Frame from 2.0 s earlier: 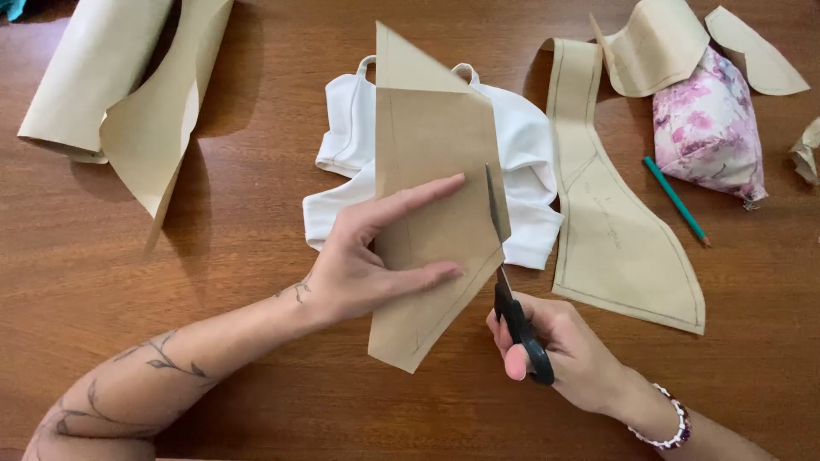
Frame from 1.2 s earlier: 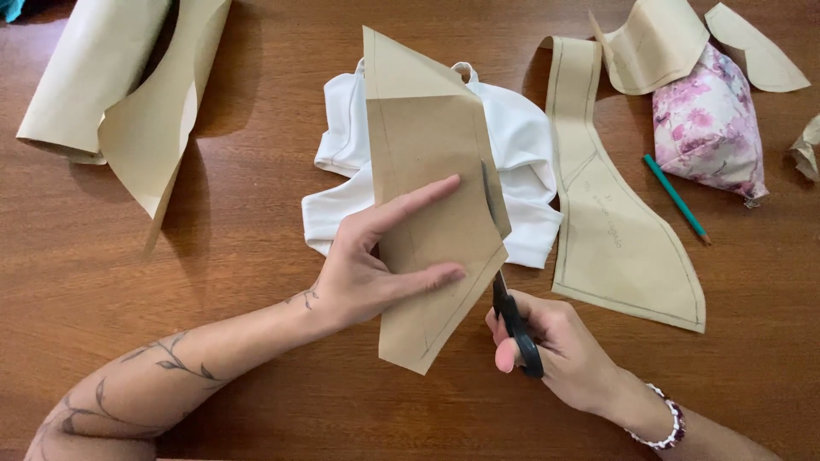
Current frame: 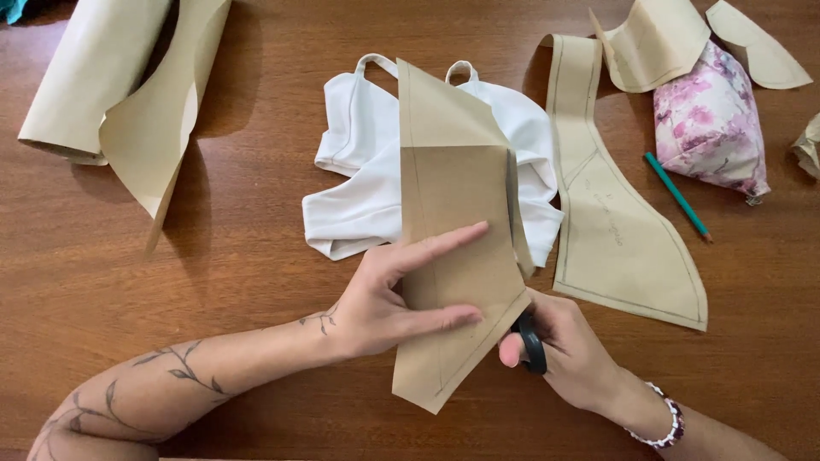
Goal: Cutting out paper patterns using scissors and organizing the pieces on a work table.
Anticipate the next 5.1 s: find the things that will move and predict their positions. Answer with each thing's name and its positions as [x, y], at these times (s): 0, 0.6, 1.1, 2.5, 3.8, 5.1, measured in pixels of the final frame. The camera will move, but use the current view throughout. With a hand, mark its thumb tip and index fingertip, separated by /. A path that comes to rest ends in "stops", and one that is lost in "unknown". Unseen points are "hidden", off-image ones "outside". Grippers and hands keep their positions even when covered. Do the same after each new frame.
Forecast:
black-handled scissors: [525, 327] [494, 311] [509, 339] [515, 331] [520, 346] [570, 252]
tapered kraft paper pattern piece: [459, 237] [421, 246] [434, 281] [447, 284] [452, 290] [461, 247]
short thin paper offcut strip: hidden hidden hidden [506, 280] [507, 280] [476, 232]
left hand: [475, 320]/[481, 229] [423, 209]/[430, 150] [446, 254]/[455, 203] [465, 284]/[476, 229] [471, 292]/[485, 240] [449, 235]/[425, 136]
right hand: [509, 346]/[488, 328] [476, 369]/[512, 364] [498, 390]/[507, 360] [493, 361]/[501, 369] [497, 353]/[501, 364] [507, 311]/[503, 297]

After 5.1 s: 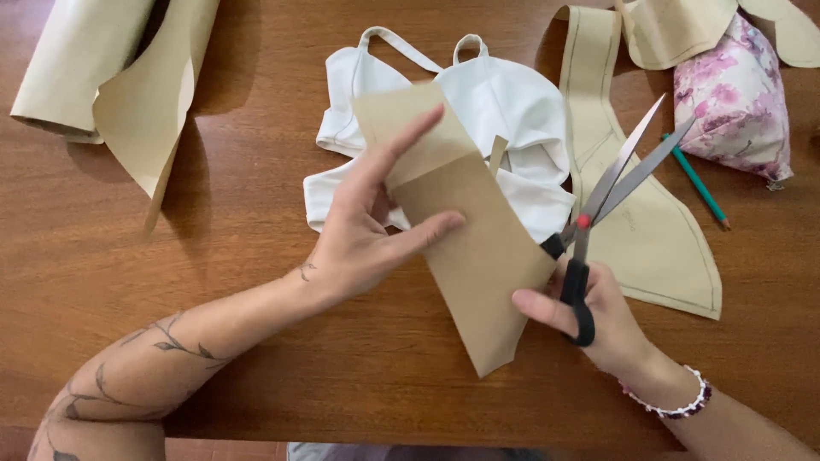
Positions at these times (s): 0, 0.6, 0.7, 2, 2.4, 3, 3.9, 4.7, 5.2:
black-handled scissors: [580, 237] [575, 255] [603, 230] [521, 268] [500, 293] [501, 291] [502, 288] [503, 281] [501, 280]
tapered kraft paper pattern piece: [468, 230] [505, 334] [500, 322] [382, 104] [412, 144] [421, 154] [423, 158] [415, 154] [412, 153]
left hand: [456, 218]/[432, 111] [464, 330]/[497, 271] [458, 318]/[501, 246] [410, 162]/[413, 118] [435, 199]/[439, 147] [445, 219]/[454, 148] [446, 225]/[452, 149] [445, 221]/[448, 144] [441, 208]/[437, 129]
right hand: [513, 298]/[509, 283] [535, 328]/[516, 292] [549, 306]/[525, 270] [556, 364]/[503, 323] [537, 394]/[495, 349] [512, 392]/[498, 341] [513, 388]/[507, 348] [501, 368]/[521, 352] [495, 366]/[521, 350]

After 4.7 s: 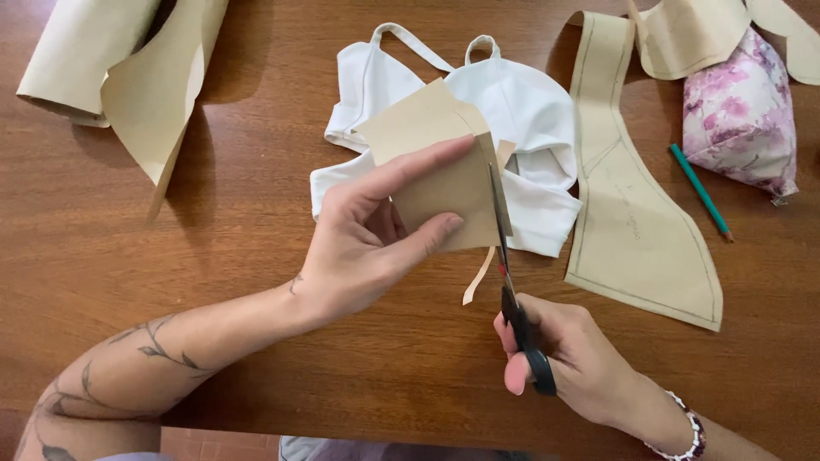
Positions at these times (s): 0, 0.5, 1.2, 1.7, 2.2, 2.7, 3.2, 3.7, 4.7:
black-handled scissors: [507, 284] [506, 283] [518, 308] [519, 299] [518, 297] [515, 291] [514, 287] [512, 295] [522, 290]
tapered kraft paper pattern piece: [429, 154] [426, 152] [443, 136] [446, 150] [444, 145] [442, 143] [439, 144] [432, 129] [472, 154]
left hand: [455, 222]/[462, 145] [453, 210]/[453, 130] [466, 236]/[478, 174] [470, 244]/[478, 178] [468, 247]/[476, 175] [467, 244]/[474, 172] [465, 244]/[471, 167] [447, 210]/[453, 144] [472, 261]/[488, 203]
right hand: [504, 372]/[522, 357] [496, 370]/[523, 355] [531, 398]/[503, 355] [528, 388]/[511, 352] [526, 387]/[523, 355] [518, 377]/[529, 359] [514, 373]/[529, 358] [518, 387]/[522, 362] [520, 375]/[526, 353]

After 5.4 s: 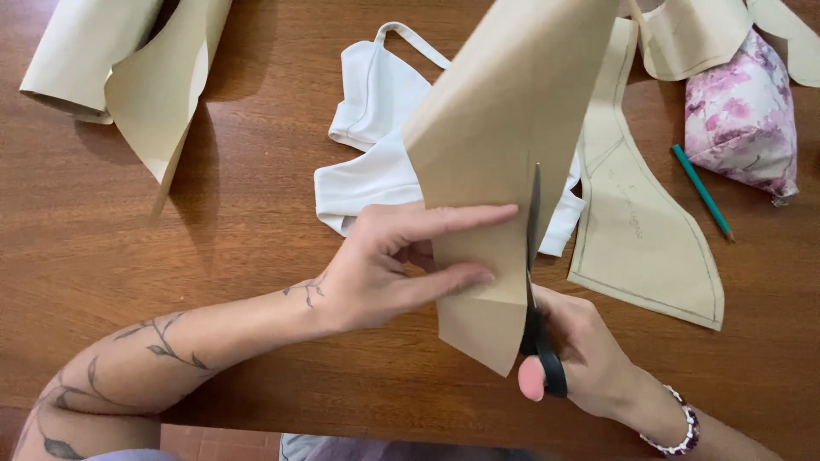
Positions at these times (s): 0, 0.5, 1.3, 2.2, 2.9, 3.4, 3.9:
black-handled scissors: [532, 289] [537, 280] [521, 284] [519, 297] [514, 286] [521, 290] [521, 284]
tapered kraft paper pattern piece: [489, 166] [499, 174] [487, 163] [475, 222] [463, 230] [471, 288] [472, 290]
left hand: [487, 277]/[506, 217] [492, 287]/[515, 231] [455, 208]/[466, 154] [471, 236]/[489, 191] [463, 218]/[475, 166] [475, 239]/[492, 208] [474, 243]/[493, 208]
right hand: [533, 381]/[483, 309] [524, 364]/[488, 313] [515, 363]/[528, 353] [511, 378]/[481, 329] [495, 360]/[510, 346] [512, 377]/[479, 315] [507, 364]/[490, 328]

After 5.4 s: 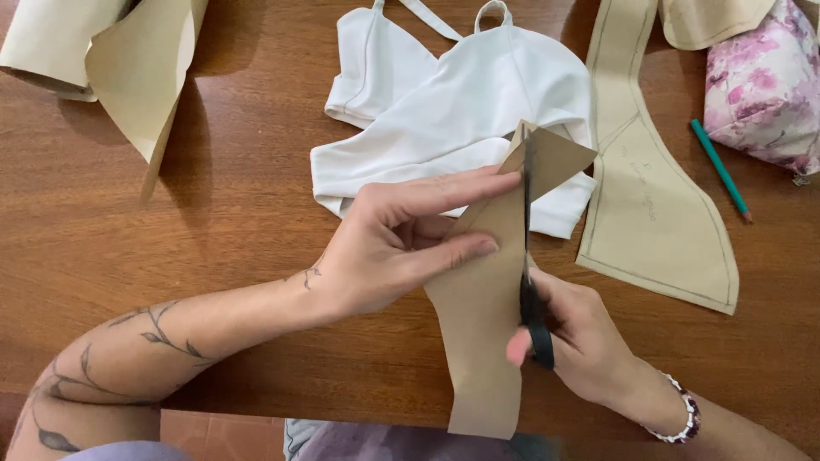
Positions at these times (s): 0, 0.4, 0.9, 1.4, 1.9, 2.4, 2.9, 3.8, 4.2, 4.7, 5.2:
black-handled scissors: [528, 266] [545, 237] [606, 182] [587, 180] [563, 155] [531, 180] stops
tapered kraft paper pattern piece: [480, 288] [483, 294] [457, 290] [456, 293] [453, 296] [454, 306] [486, 349] [450, 302] [447, 302] [510, 243] [627, 97]
long tapered paper offcut strip: [561, 156] [550, 244] stops
left hand: [488, 247]/[512, 180] [486, 232]/[508, 166] [460, 201]/[476, 160] [456, 200]/[465, 139] [462, 203]/[473, 169] [477, 216]/[477, 163] [511, 297]/[537, 236] [481, 256]/[482, 271] [485, 270]/[489, 277] [466, 241]/[474, 248] [485, 131]/[500, 121]
right hand: [510, 341]/[506, 315] [535, 321]/[537, 317] [636, 178]/[594, 217] [579, 212]/[563, 241] [606, 210]/[615, 186] [572, 223]/[577, 202] [545, 275]/[539, 271] [540, 279]/[538, 236] [557, 259]/[539, 255] [610, 230]/[593, 217] [816, 158]/outside

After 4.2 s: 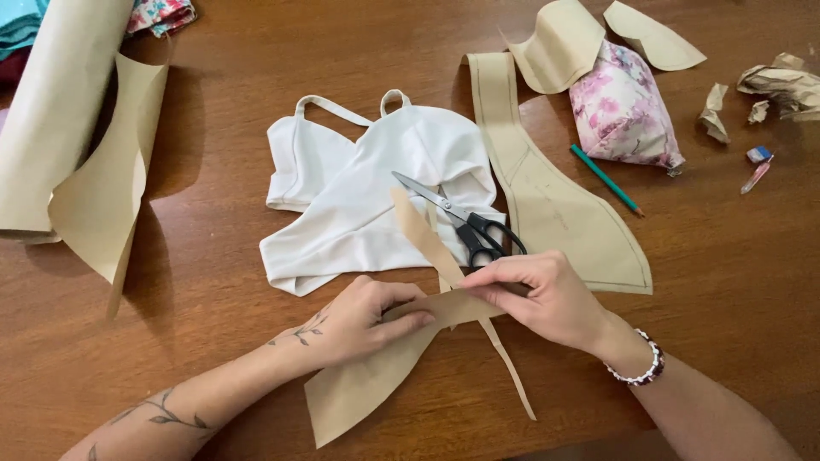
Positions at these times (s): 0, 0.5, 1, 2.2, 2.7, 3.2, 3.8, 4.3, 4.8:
tapered kraft paper pattern piece: [395, 348] [433, 283] [483, 151] [556, 47] [547, 59] [540, 68] outside [560, 102] [563, 170]
curled rounded kraft paper pattern piece: [559, 47] [559, 47] [559, 47] [559, 47] [559, 47] [559, 47] outside [583, 129] [532, 207]
left hand: [424, 312]/[430, 316] [398, 289]/[410, 293] [394, 196]/[406, 184] [531, 87]/[522, 70] [531, 68]/[510, 70] [531, 94]/[521, 44] outside [570, 119]/[558, 108] [549, 197]/[563, 139]
right hand: [476, 287]/[460, 287] [506, 254]/[490, 246] [616, 169]/[660, 133] [622, 159]/[629, 160] [613, 159]/[620, 158] [611, 160]/[619, 158] [570, 200]/[590, 169] [563, 216]/[592, 171] [635, 152]/[656, 96]

